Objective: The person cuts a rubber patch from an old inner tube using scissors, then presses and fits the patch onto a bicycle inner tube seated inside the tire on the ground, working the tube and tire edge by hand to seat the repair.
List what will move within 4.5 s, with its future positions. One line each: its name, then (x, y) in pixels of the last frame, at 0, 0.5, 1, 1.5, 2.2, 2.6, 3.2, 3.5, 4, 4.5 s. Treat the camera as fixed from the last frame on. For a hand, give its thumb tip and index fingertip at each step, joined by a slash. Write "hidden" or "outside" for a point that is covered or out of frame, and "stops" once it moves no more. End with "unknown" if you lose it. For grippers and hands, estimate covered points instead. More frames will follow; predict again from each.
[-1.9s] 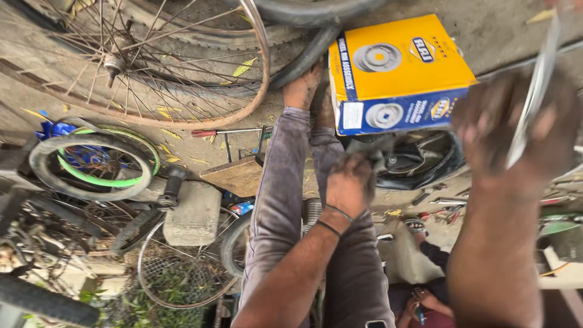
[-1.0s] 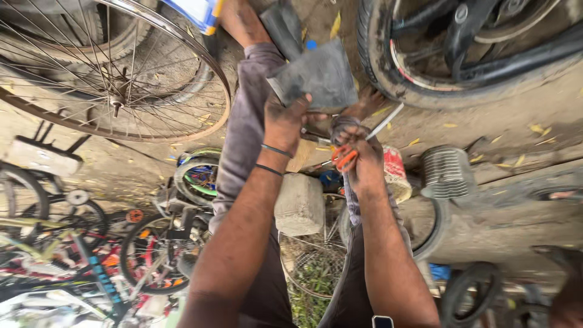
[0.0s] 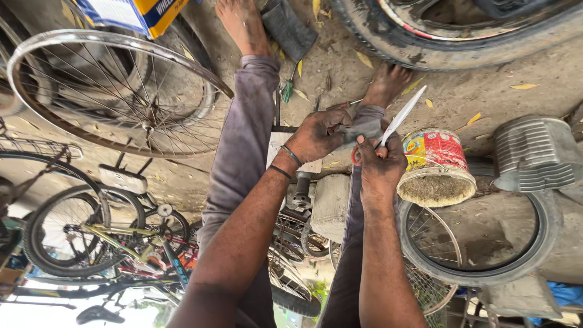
orange-handled scissors: (384, 138) (374, 138) (362, 131) (313, 137) (321, 144) (332, 132) (333, 132) (337, 135) (337, 131) (337, 126)
gray rubber patch: (358, 128) (371, 114) (337, 111) (308, 71) (315, 82) (324, 87) (323, 88) (336, 99) (329, 93) (323, 94)
left hand: (342, 140)/(349, 130) (335, 124)/(339, 103) (341, 129)/(341, 118) (303, 83)/(306, 84) (308, 94)/(309, 95) (329, 106)/(323, 91) (325, 105)/(321, 87) (331, 117)/(328, 99) (331, 116)/(328, 101) (330, 120)/(328, 106)
right hand: (360, 140)/(375, 129) (377, 133)/(370, 137) (361, 131)/(357, 132) (310, 150)/(315, 133) (303, 156)/(309, 141) (310, 151)/(318, 142) (310, 152)/(321, 143) (313, 150)/(323, 138) (316, 145)/(327, 143) (319, 140)/(327, 138)

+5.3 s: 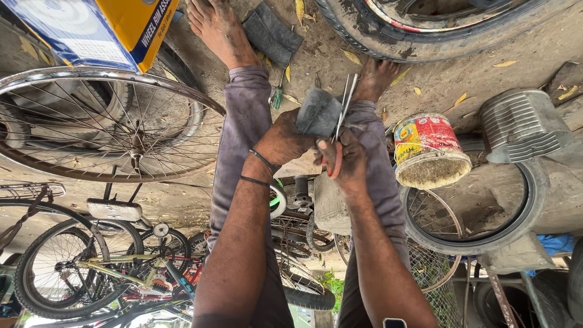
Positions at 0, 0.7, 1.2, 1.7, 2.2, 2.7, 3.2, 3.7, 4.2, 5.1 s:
orange-handled scissors: (339, 129) (353, 133) (322, 154) (318, 148) (314, 148) (338, 132) (327, 145) (338, 59) (338, 59) (328, 61)
gray rubber patch: (319, 114) (319, 139) (303, 138) (293, 145) (290, 151) (299, 148) (303, 109) (322, 131) (337, 143) (305, 101)
left hand: (321, 142)/(319, 123) (323, 133)/(316, 131) (311, 131)/(301, 126) (306, 122)/(303, 114) (311, 132)/(309, 127) (312, 124)/(308, 124) (288, 105)/(293, 83) (345, 128)/(327, 91) (353, 163)/(355, 112) (285, 93)/(311, 77)
right hand: (322, 143)/(327, 143) (328, 143)/(335, 140) (307, 174)/(327, 160) (305, 169)/(317, 155) (303, 168)/(315, 157) (318, 149)/(325, 147) (322, 150)/(335, 135) (338, 138)/(333, 125) (352, 142)/(351, 142) (326, 67)/(340, 54)

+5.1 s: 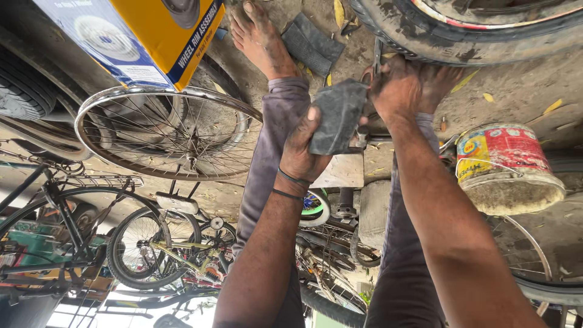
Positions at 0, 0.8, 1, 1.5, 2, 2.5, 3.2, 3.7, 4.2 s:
orange-handled scissors: (376, 68) (434, 105) (537, 88) (581, 89) stops
gray rubber patch: (337, 117) (347, 114) (354, 117) (356, 116) (357, 119) (381, 112) (412, 179) (368, 164) (418, 150)
motorcycle wheel with tire: (474, 24) (474, 24) (474, 24) (474, 24) (474, 24) (474, 24) (474, 24) (474, 24) outside
left hand: (314, 110)/(346, 91) (351, 122)/(339, 121) (359, 123)/(353, 119) (361, 126)/(354, 117) (326, 122)/(316, 122) (344, 112)/(331, 99) (394, 93)/(383, 73) unknown
right hand: (375, 74)/(391, 60) (417, 125)/(435, 124) (440, 130)/(458, 120) (366, 137)/(373, 110) (393, 130)/(398, 107) (386, 124)/(378, 118) (436, 173)/(429, 160) (382, 165)/(375, 161) (435, 154)/(428, 144)

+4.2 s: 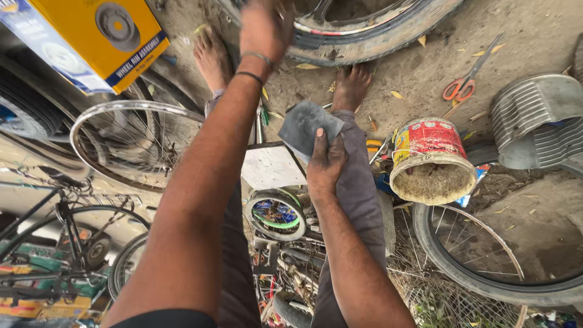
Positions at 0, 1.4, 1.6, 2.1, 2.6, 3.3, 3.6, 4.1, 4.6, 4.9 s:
gray rubber patch: (310, 130) (339, 133) (345, 129) (350, 122) (335, 48) (332, 45) (329, 44) (324, 48) (324, 74) hidden
motorcycle wheel with tire: (346, 23) (334, 41) (333, 40) (331, 24) stops
black inner tube: (275, 4) (275, 4) (275, 4) (275, 4) (264, 9) (320, 12) stops
left hand: (297, 19)/(288, 8) (336, 100)/(323, 78) (331, 100)/(322, 75) (327, 63)/(319, 51) (271, 17)/(263, 16) (299, 71)/(302, 67) (299, 65)/(296, 60) (307, 83)/(317, 63) (312, 83)/(313, 79) (315, 80)/(314, 75)
right hand: (322, 132)/(319, 126) (349, 137)/(346, 129) (354, 133)/(351, 125) (361, 126)/(363, 119) (316, 78)/(320, 53) (345, 83)/(341, 58) (335, 80)/(335, 63) (316, 106)/(333, 71) (318, 106)/(326, 81) (319, 104)/(327, 73)

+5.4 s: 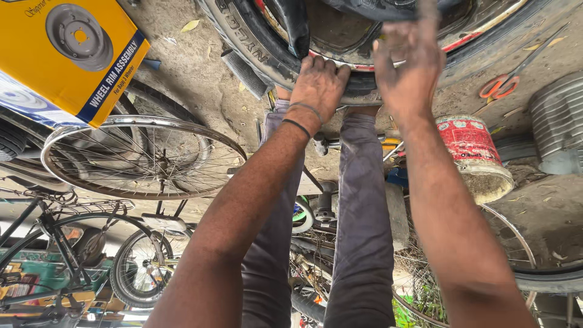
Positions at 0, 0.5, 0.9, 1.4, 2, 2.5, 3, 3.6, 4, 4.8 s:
motorcycle wheel with tire: (369, 41) (369, 41) (369, 41) (369, 41) (378, 37) (400, 45) (381, 49) (387, 41) (383, 32) (373, 52)
black inner tube: (383, 9) (484, 25) (466, 28) (453, 50) (457, 52) (451, 65) (428, 99) (423, 55) (482, 39) (441, 69)
left hand: (333, 85)/(338, 72) (336, 91)/(340, 73) (339, 100)/(344, 75) (340, 108)/(342, 87) (312, 76)/(316, 57) unknown
right hand: (377, 48)/(405, 9) (510, 67)/(523, 23) (372, 64)/(375, 51) (350, 109)/(369, 77) (351, 112)/(365, 74) (305, 97)/(329, 61) (338, 93)/(365, 66) (372, 107)/(393, 45) (372, 106)/(380, 69) (297, 89)/(311, 60)

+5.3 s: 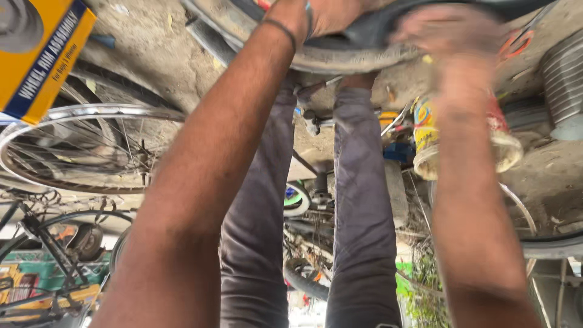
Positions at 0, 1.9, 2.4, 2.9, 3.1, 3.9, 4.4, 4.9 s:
dark folded rubber piece: (210, 42) (210, 42) (210, 42) (210, 42) (210, 42) (198, 41) (192, 41) (183, 82)
motorcycle wheel with tire: (355, 26) (386, 17) (410, 4) (393, 2) outside outside outside outside
black inner tube: (387, 23) outside outside outside outside outside outside hidden
right hand: (426, 31)/(423, 30) (296, 30)/(295, 32) (281, 12)/(299, 26) (292, 16)/outside (277, 5)/outside (297, 68)/(316, 26) (278, 55)/(308, 29) (270, 50)/(304, 25)

